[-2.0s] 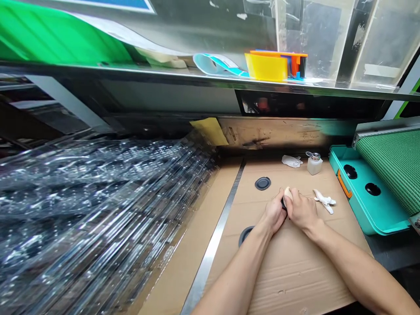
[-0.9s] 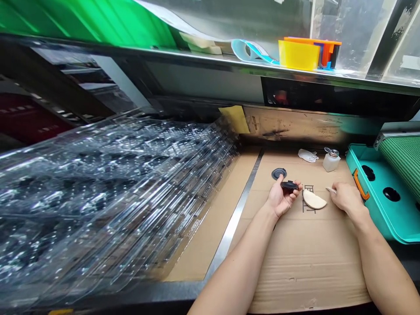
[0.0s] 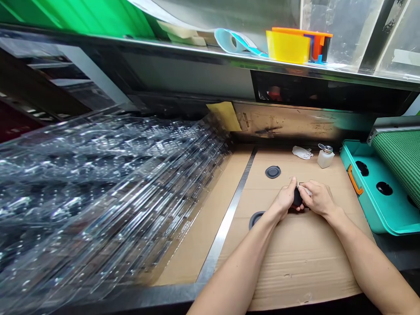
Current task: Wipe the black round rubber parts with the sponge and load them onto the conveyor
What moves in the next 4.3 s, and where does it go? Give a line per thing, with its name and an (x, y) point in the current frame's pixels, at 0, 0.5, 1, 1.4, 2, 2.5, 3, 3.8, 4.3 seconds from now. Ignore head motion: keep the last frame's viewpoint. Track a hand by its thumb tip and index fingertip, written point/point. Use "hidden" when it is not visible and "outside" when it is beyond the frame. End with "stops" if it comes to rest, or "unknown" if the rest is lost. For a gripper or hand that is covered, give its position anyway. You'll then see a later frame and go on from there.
black round rubber cap: (297, 197) (296, 197) (297, 197) (297, 198) (296, 196) (290, 186) (299, 186) (274, 188) (261, 221)
left hand: (297, 176)/(306, 195) (296, 177)/(305, 193) (296, 176)/(306, 192) (296, 177)/(306, 193) (292, 178)/(304, 189) (287, 176)/(300, 179) (309, 193)/(295, 167) (282, 181)/(275, 185) (269, 216)/(263, 210)
right hand: (301, 189)/(300, 190) (303, 189)/(301, 192) (301, 189)/(300, 190) (300, 188)/(300, 192) (304, 187)/(304, 193) (323, 180)/(323, 186) (321, 180)/(321, 185) stops

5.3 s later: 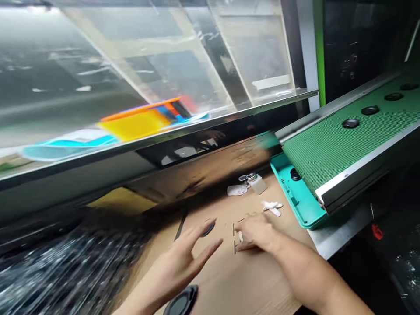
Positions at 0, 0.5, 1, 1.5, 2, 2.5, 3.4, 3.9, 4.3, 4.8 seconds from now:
black round rubber cap: (351, 123) (352, 126) (249, 185) (217, 231) (212, 233) (213, 233) (224, 226) (219, 234) (223, 231) (211, 231)
cream round sponge: (241, 235) (242, 231) (243, 226) (238, 213) (215, 233) (216, 226) (221, 233) (223, 231) (243, 207) (241, 220)
left hand: (219, 245)/(218, 223) (356, 125)/(349, 121) (258, 188)/(251, 177) (222, 229)/(207, 216) (203, 224)/(217, 217) (212, 222)/(221, 221) (220, 223)/(229, 216) (221, 222)/(229, 217) (216, 224)/(224, 220) (205, 228)/(212, 220)

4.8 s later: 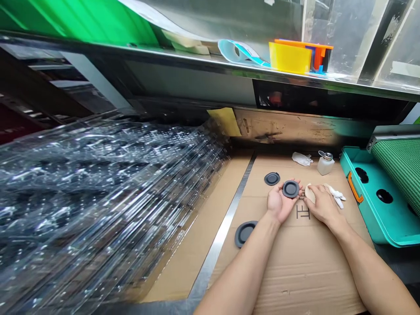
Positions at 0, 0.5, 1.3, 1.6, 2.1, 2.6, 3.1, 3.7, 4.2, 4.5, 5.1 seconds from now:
black round rubber cap: (290, 189) (293, 191) (300, 195) (302, 197) (303, 197) (292, 192) (306, 197) (302, 194) (299, 194) (301, 199) (302, 199)
cream round sponge: (309, 192) (305, 196) (309, 198) (311, 190) (311, 185) (309, 199) (319, 202) stops
twisted white cloth: (336, 196) (336, 196) (336, 196) (336, 196) (336, 196) (336, 196) (329, 177) (329, 155) (311, 177) hidden hidden
left hand: (285, 182)/(292, 179) (289, 184)/(295, 180) (298, 185)/(304, 186) (300, 187)/(307, 187) (301, 186)/(305, 190) (285, 179)/(296, 182) (301, 185)/(311, 189) (294, 180)/(308, 182) (293, 182)/(305, 186) (298, 184)/(306, 196) (301, 185)/(307, 200)
right hand: (306, 196)/(307, 187) (299, 204)/(302, 188) (307, 195)/(307, 195) (308, 190)/(308, 189) (308, 188)/(309, 188) (317, 185)/(315, 191) (331, 180)/(328, 179) (334, 156)/(330, 156) (311, 178)/(311, 180) (305, 190)/(300, 190) (305, 192)/(304, 196)

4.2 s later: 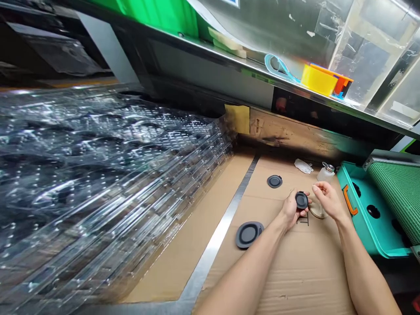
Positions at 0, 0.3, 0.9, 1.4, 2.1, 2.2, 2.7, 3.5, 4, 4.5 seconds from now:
twisted white cloth: (316, 186) hidden hidden hidden (331, 193) (326, 193) (308, 199) (312, 200) (314, 200) hidden
left hand: (297, 189)/(308, 194) (302, 191)/(308, 203) (303, 193)/(308, 208) unknown
right hand: (316, 187)/(314, 189) (308, 197)/(303, 197) (306, 200)/(305, 203) (306, 200)/(304, 202) (325, 189)/(320, 189) (321, 191)/(318, 192) (305, 202)/(301, 203) (307, 200)/(303, 201) (305, 201)/(302, 202) (310, 197)/(306, 196)

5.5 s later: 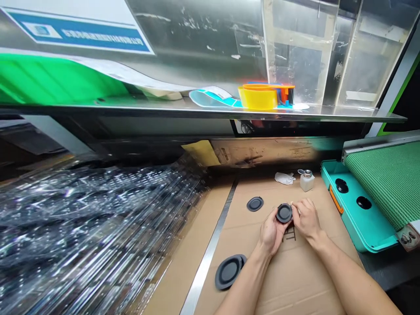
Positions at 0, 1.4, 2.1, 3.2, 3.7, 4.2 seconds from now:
black round rubber cap: (284, 214) (281, 207) (275, 211) (281, 216) (281, 218) (258, 201)
cream round sponge: hidden (277, 214) (297, 207) stops
left hand: (280, 208)/(286, 202) (274, 202)/(281, 202) (268, 204)/(276, 203) (286, 210)/(286, 213) (284, 224)/(282, 207) (262, 203)/(259, 192)
right hand: (293, 207)/(289, 207) (284, 218)/(279, 210) (296, 210)/(296, 205) (296, 210)/(297, 203) (295, 210)/(296, 204) (294, 212)/(295, 206)

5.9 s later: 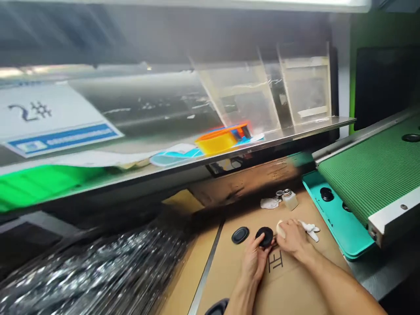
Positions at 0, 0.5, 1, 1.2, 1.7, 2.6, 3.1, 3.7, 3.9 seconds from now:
cream round sponge: (280, 228) (270, 231) (270, 225) (267, 231) (279, 219) (277, 234) (272, 229) (271, 231) (274, 223)
left hand: (267, 233)/(265, 229) (262, 228)/(271, 224) (263, 229)/(268, 227) (262, 229)/(267, 227) (261, 227)/(268, 225) (263, 227)/(272, 226) (264, 229)/(272, 225) (262, 229)/(269, 219) (264, 228)/(274, 219)
right hand: (281, 234)/(282, 228) (268, 243)/(266, 233) (268, 240)/(266, 232) (268, 241)/(266, 233) (277, 225)/(278, 212) (276, 246)/(270, 235) (271, 232)/(274, 230) (270, 233)/(276, 226) (271, 231)/(276, 221)

